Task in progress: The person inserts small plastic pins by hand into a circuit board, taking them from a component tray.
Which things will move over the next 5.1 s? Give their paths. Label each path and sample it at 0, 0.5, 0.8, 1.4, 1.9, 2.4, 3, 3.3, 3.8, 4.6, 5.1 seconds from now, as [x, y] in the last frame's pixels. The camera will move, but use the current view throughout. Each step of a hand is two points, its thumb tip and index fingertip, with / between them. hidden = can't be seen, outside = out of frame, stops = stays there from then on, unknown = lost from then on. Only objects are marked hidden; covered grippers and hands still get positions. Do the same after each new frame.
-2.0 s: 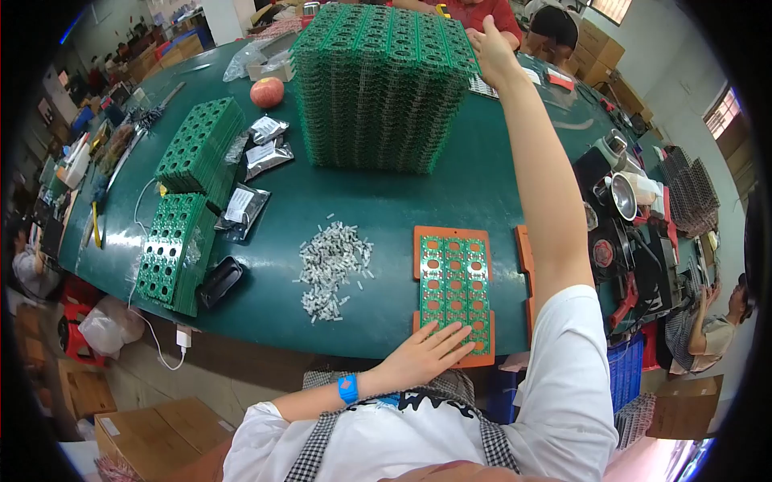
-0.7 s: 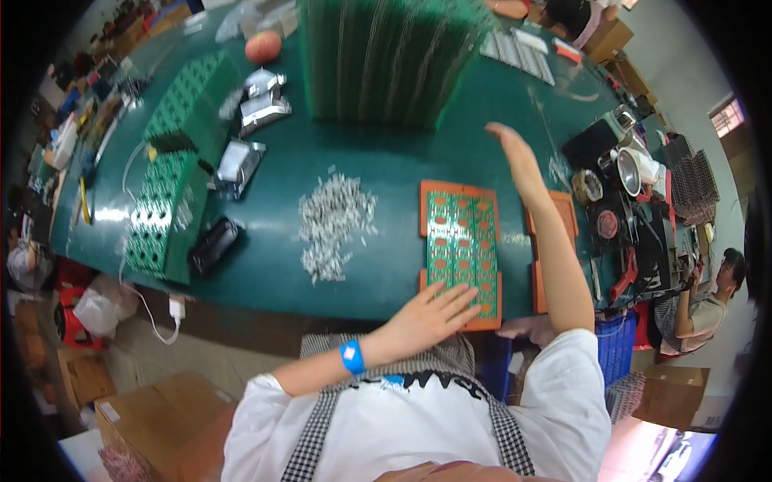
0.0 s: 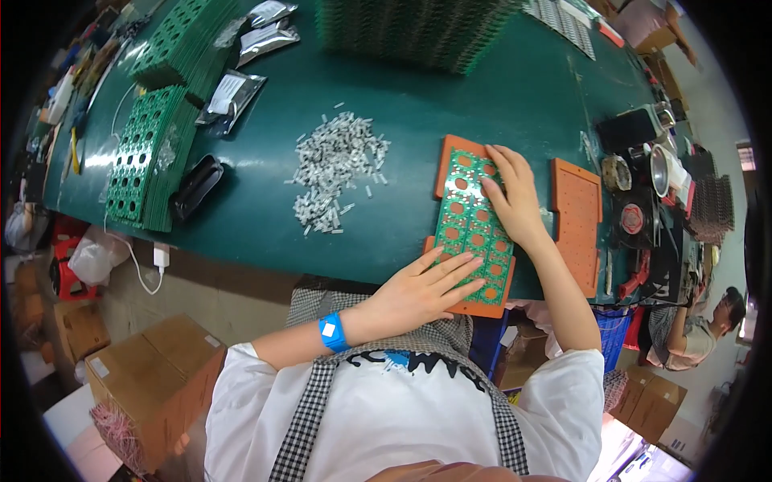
green circuit board on orange jig: [475, 225] [458, 242] [454, 237] stops
left hand: [446, 321]/[485, 279] [370, 199]/[372, 184] [418, 226]/[419, 217] [332, 200]/[321, 182] [360, 202]/[356, 197] [409, 221]/[413, 189] [399, 211]/[405, 190] [401, 214]/[407, 193] [403, 219]/[409, 196] [415, 234]/[423, 211] [408, 224]/[415, 203]
right hand: [487, 182]/[491, 149] [476, 198]/[483, 164] [433, 246]/[432, 216] [467, 163]/[470, 163] [460, 168]/[465, 164] [425, 219]/[422, 198] [461, 189]/[465, 186] [461, 188]/[464, 184] [455, 193]/[462, 187] [459, 217]/[464, 213] [453, 217]/[458, 212]

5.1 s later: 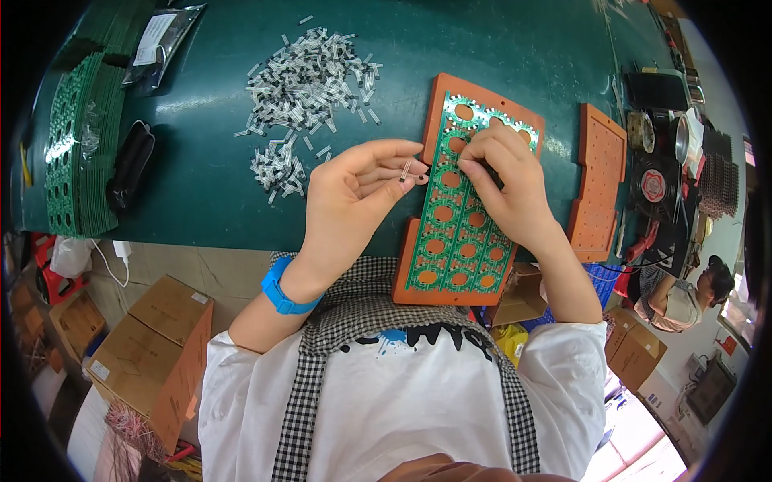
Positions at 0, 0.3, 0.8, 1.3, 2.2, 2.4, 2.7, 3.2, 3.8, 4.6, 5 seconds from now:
small clear plastic pin with black tip: [404, 172] [410, 180] [433, 211] hidden hidden hidden hidden hidden hidden hidden hidden
left hand: [409, 177]/[417, 147] [415, 186]/[422, 161] [429, 209]/[438, 200] [400, 187]/[415, 165] [414, 205]/[428, 162] [416, 205]/[430, 163] [424, 218]/[440, 171] [360, 150]/[356, 129] [391, 190]/[391, 181] [341, 162]/[324, 144] [339, 159]/[336, 155]
right hand: [465, 163]/[472, 159] [462, 179]/[466, 166] [445, 211]/[447, 198] [459, 198]/[462, 193] [465, 202]/[467, 197] [461, 204]/[463, 194] [454, 220]/[453, 200] [455, 233]/[459, 225] [447, 241]/[449, 230] [445, 264]/[444, 257] [441, 265]/[442, 258]

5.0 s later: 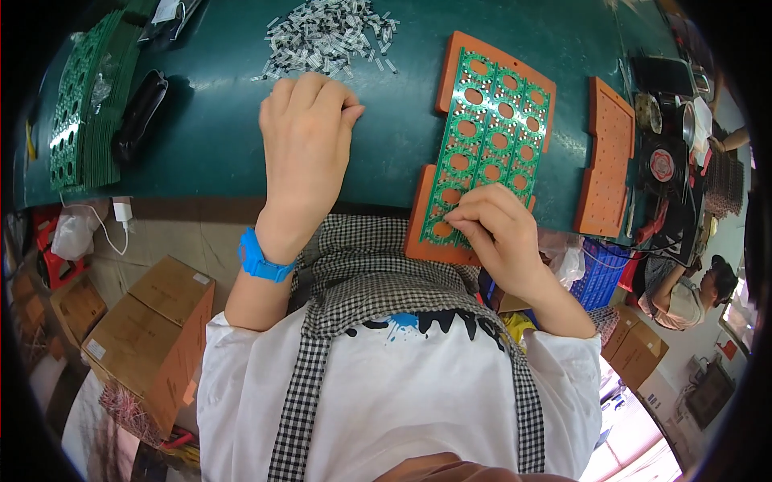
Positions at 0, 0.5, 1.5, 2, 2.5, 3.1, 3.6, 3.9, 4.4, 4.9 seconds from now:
left hand: [354, 110]/[351, 106] [396, 152]/[409, 138] [449, 221]/[459, 198] [431, 189]/[436, 168] [461, 223]/[470, 195] [313, 119]/[298, 109] [374, 126]/[372, 105] [402, 139]/[406, 103] [406, 136]/[413, 99] [433, 146]/[433, 124]
right hand: [454, 225]/[456, 216] [458, 219]/[460, 212] [484, 229]/[491, 223] [480, 212]/[489, 208] [467, 243]/[479, 230] [497, 187]/[502, 181] [489, 196]/[493, 183] [445, 168]/[445, 133] [436, 135]/[436, 125] [448, 176]/[449, 149]

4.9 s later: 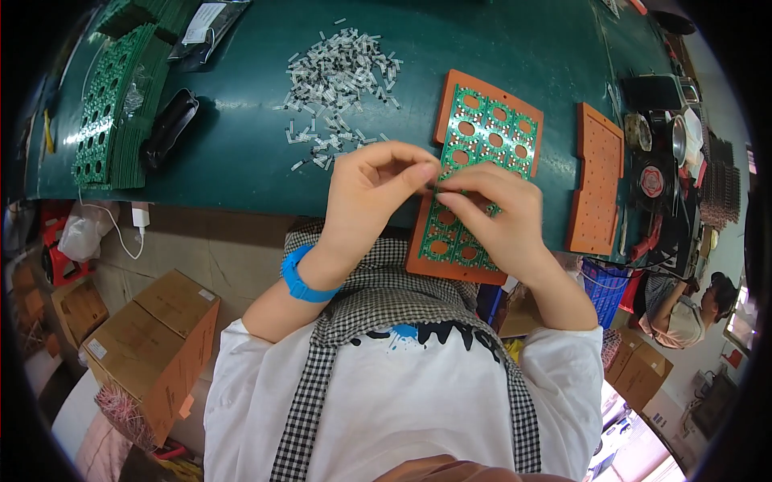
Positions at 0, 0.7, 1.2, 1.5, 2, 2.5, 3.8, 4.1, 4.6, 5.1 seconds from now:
left hand: [430, 173]/[430, 153] [417, 163]/[412, 152] [400, 166]/[402, 163] [397, 163]/[403, 158] [446, 193]/[450, 161] [442, 180]/[457, 169] [397, 168]/[389, 136] [372, 148]/[367, 140] [382, 144]/[384, 129] [388, 149]/[390, 139]
right hand: [444, 199]/[445, 176] [509, 184]/[512, 179] [498, 186]/[500, 181] [496, 184]/[499, 181] [481, 211]/[483, 190] [502, 157]/[506, 153] [507, 142]/[510, 137] [506, 132]/[510, 129] [501, 147]/[502, 131] [498, 162]/[494, 147]

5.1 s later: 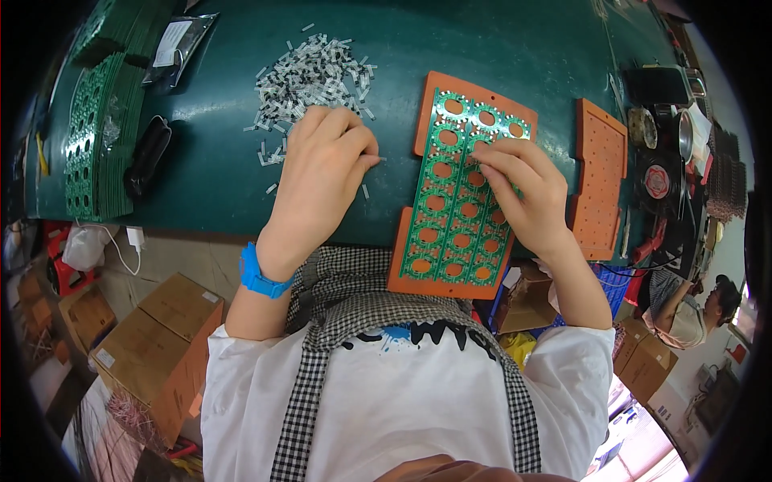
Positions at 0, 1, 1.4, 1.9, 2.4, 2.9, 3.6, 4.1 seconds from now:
left hand: [368, 161]/[369, 150] [378, 199]/[387, 176] [368, 191]/[367, 184] [387, 180]/[394, 162] [435, 202]/[434, 158] [327, 161]/[308, 133] [347, 140]/[349, 130] [413, 183]/[423, 147]
right hand: [487, 171]/[482, 156] [502, 120]/[503, 114] [500, 107]/[501, 104] [498, 107]/[499, 103] [455, 203]/[457, 183] [531, 117]/[530, 116] [526, 119]/[528, 116] [484, 170]/[486, 143]

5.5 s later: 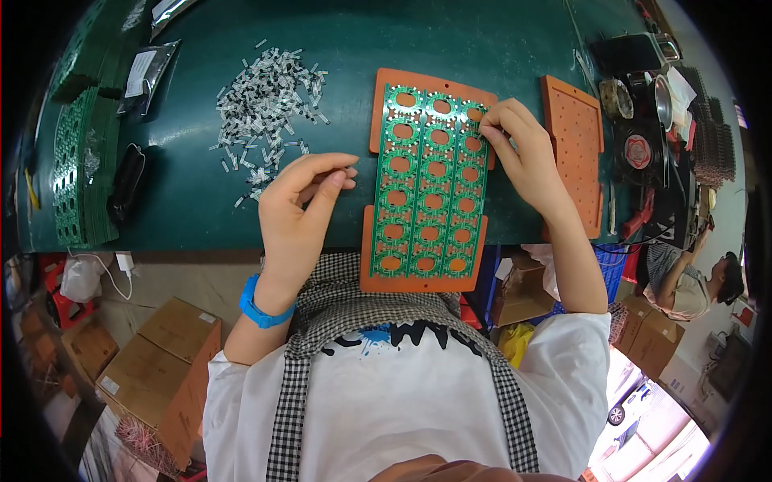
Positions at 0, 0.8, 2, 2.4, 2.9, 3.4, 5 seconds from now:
left hand: [341, 174]/[350, 159] [397, 209]/[395, 164] [337, 173]/[342, 156] [356, 186]/[359, 159] [422, 235]/[433, 191] [301, 143]/[291, 136] [411, 235]/[419, 201]
right hand: [487, 130]/[490, 127] [469, 164]/[469, 145] [485, 163]/[487, 158] [482, 163]/[486, 155] [451, 235]/[452, 212] [478, 207]/[482, 202] [472, 205]/[477, 190]

